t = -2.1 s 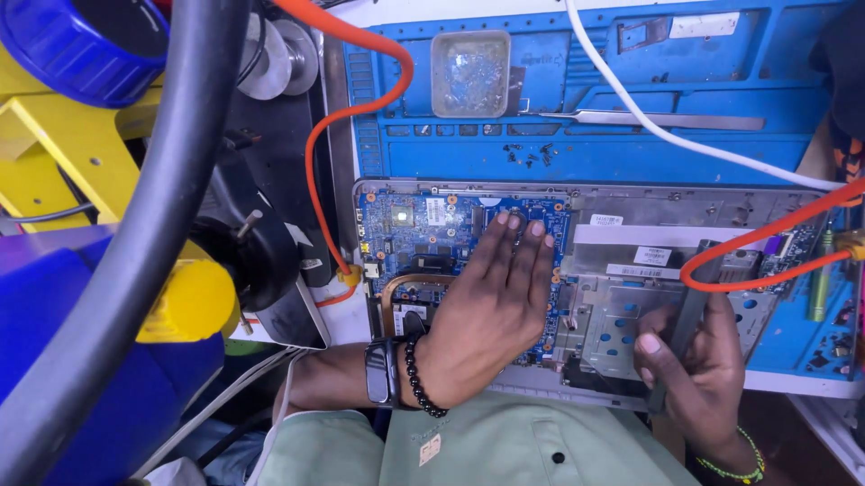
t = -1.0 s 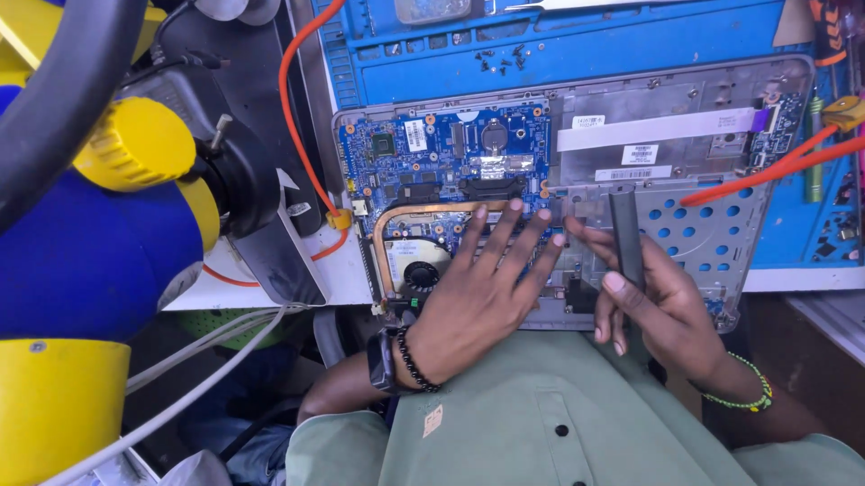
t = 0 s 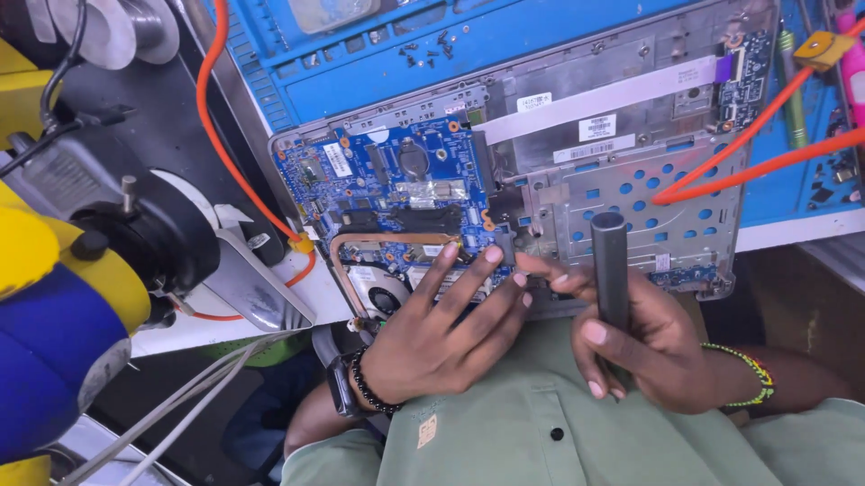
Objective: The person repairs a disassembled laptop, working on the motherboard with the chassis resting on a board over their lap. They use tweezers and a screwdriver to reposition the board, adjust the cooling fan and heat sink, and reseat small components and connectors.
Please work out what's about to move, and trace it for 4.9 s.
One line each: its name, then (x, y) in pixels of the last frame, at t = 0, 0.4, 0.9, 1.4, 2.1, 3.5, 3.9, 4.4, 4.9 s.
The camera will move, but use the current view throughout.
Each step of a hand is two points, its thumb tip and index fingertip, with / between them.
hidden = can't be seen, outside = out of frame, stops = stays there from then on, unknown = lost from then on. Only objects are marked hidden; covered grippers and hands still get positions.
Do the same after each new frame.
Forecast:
dark grey pen-style screwdriver: (612, 297) (616, 306) (605, 272) (592, 269) (589, 268) (586, 257) (576, 241) stops
left hand: (509, 330)/(526, 298) (505, 333)/(528, 301) (515, 307)/(529, 284) (519, 291)/(525, 280) (399, 230)/(326, 186) (330, 284)/(315, 231) (313, 268)/(283, 221) (297, 257)/(236, 207) (283, 270)/(251, 217)
right hand: (593, 326)/(559, 289) (595, 330)/(562, 300) (582, 285)/(562, 257) (566, 278)/(549, 245) (566, 271)/(544, 240) (559, 253)/(547, 221) (546, 254)/(535, 204) (548, 254)/(538, 206) (550, 254)/(542, 206)

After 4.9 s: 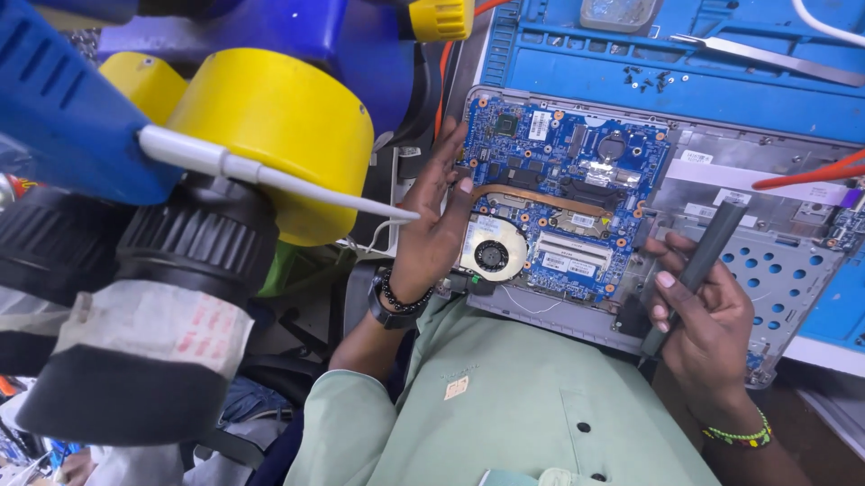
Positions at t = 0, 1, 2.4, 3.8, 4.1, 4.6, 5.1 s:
blue laptop motherboard with fan and copper heat pipe: (557, 203) (627, 262) (588, 160) (574, 162) (566, 170) (559, 165) (583, 171)
dark grey pen-style screwdriver: (692, 277) (782, 284) (704, 239) (721, 210) (701, 235) (701, 228) (717, 238)
left hand: (470, 181)/(464, 130) (518, 281)/(545, 272) (457, 212)/(461, 157) (490, 233)/(461, 186) (488, 240)/(464, 206) (459, 248)/(461, 232) (461, 249)/(472, 225)
right hand: (662, 279)/(668, 240) (730, 283)/(721, 283) (725, 179)/(722, 173) (667, 209)/(676, 179) (659, 238)/(667, 196) (666, 232)/(673, 192) (672, 236)/(683, 195)

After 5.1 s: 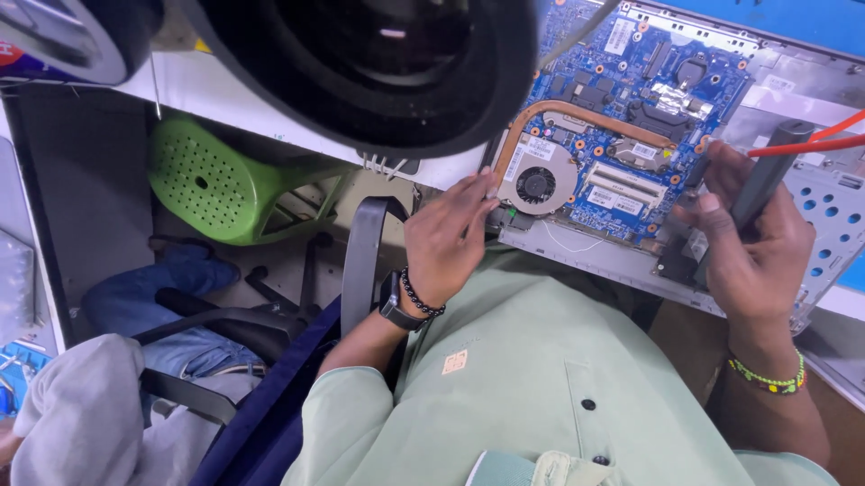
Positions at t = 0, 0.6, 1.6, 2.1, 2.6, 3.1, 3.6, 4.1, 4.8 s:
dark grey pen-style screwdriver: (750, 200) (739, 206) (734, 238) (720, 243) (734, 241) (743, 231) (742, 226) (724, 219) (715, 247)
left hand: (475, 205)/(491, 177) (468, 211)/(465, 167) (495, 225)/(471, 203) (450, 226)/(476, 209) (461, 217)/(484, 179) (478, 210)/(480, 167) (473, 206)/(476, 166) (474, 201)/(473, 169) (467, 217)/(476, 204)
right hand: (703, 196)/(718, 155) (696, 202)/(713, 161) (689, 238)/(704, 196) (677, 242)/(686, 206) (686, 239)/(701, 199) (692, 225)/(710, 180) (691, 218)/(713, 172) (685, 220)/(690, 183) (675, 251)/(677, 204)

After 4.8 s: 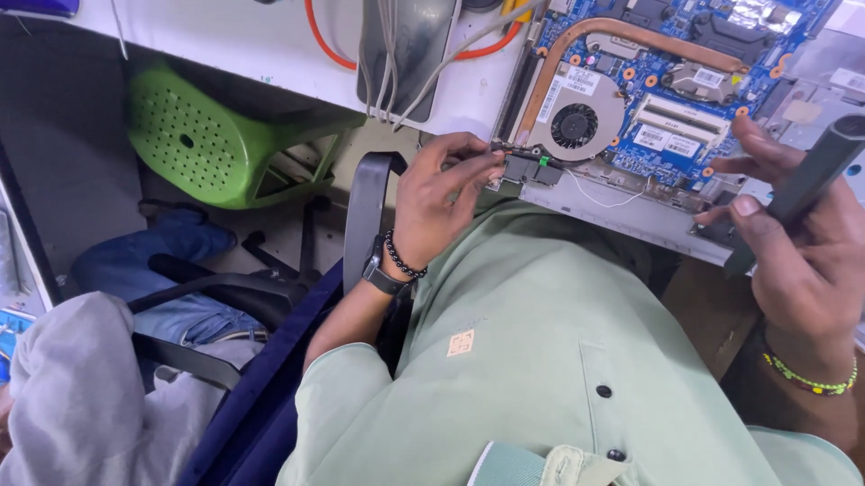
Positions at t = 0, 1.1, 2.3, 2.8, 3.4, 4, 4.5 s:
blue laptop motherboard with fan and copper heat pipe: (669, 51) hidden (573, 116) (625, 106) (665, 76) (662, 51) (652, 44)
grey laptop chassis: (757, 97) (657, 151) (698, 114) (728, 115) (767, 106) (781, 88) (781, 88)
dark grey pen-style screwdriver: (797, 193) (554, 115) (631, 122) outside outside outside outside
left hand: (488, 166)/(500, 150) (479, 182)/(475, 141) (470, 183)/(460, 153) (491, 192)/(475, 142) (546, 164)/(523, 107) (563, 132)/(528, 44) (545, 124)/(531, 50)
right hand: (742, 200)/(749, 142) (540, 109)/(540, 108) (621, 109)/(602, 95) (853, 136)/(844, 127) outside (696, 133)/(783, 50) (716, 116)/(787, 49)

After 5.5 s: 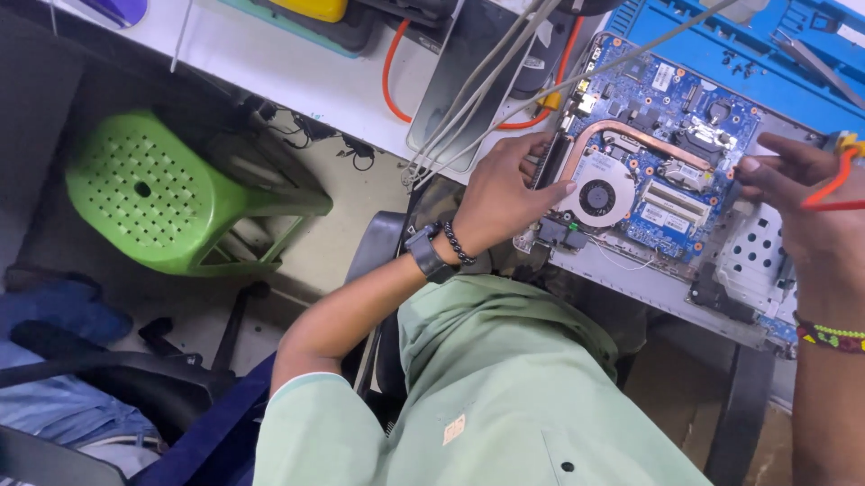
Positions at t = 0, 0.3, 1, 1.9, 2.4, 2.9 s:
blue laptop motherboard with fan and copper heat pipe: (654, 151) (657, 163) (800, 177) (723, 179) (719, 179) (712, 180)
grey laptop chassis: (733, 203) (736, 210) (808, 204) (758, 224) stops
left hand: (574, 186)/(552, 131) (586, 168)/(561, 97) (702, 281)/(706, 117) (630, 163)/(632, 92) (621, 157)/(623, 103) (621, 158)/(629, 101)
right hand: (739, 166)/(760, 139) (744, 153)/(744, 159) (848, 151)/(818, 167) (815, 128)/(816, 92) (813, 128)/(800, 104) (780, 130)/(791, 112)

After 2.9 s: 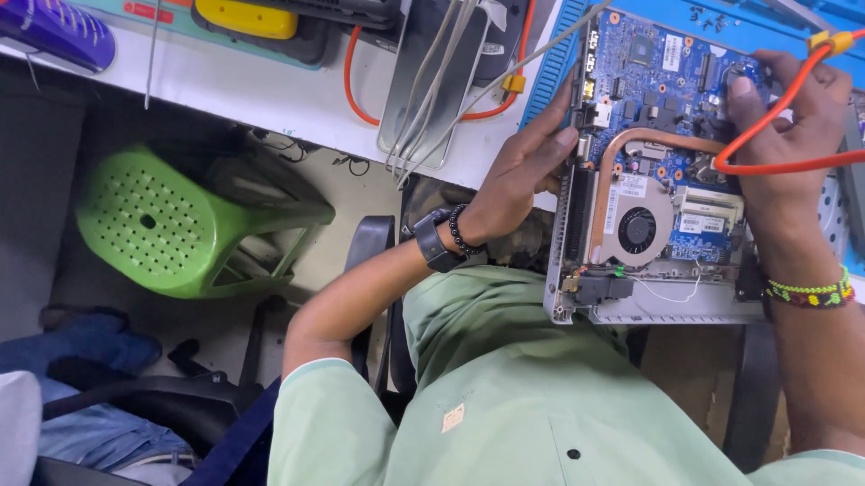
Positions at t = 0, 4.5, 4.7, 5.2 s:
blue laptop motherboard with fan and copper heat pipe: (673, 143) (658, 159) (643, 160) (616, 151)
grey laptop chassis: (737, 182) (707, 180) (697, 177) (679, 168)
left hand: (568, 136)/(574, 76) (562, 141)/(568, 62) (568, 147)/(568, 60) (544, 138)/(557, 62)
right hand: (739, 80)/(752, 59) (691, 59)/(677, 76) (675, 59)/(662, 77) (627, 59)/(627, 40)

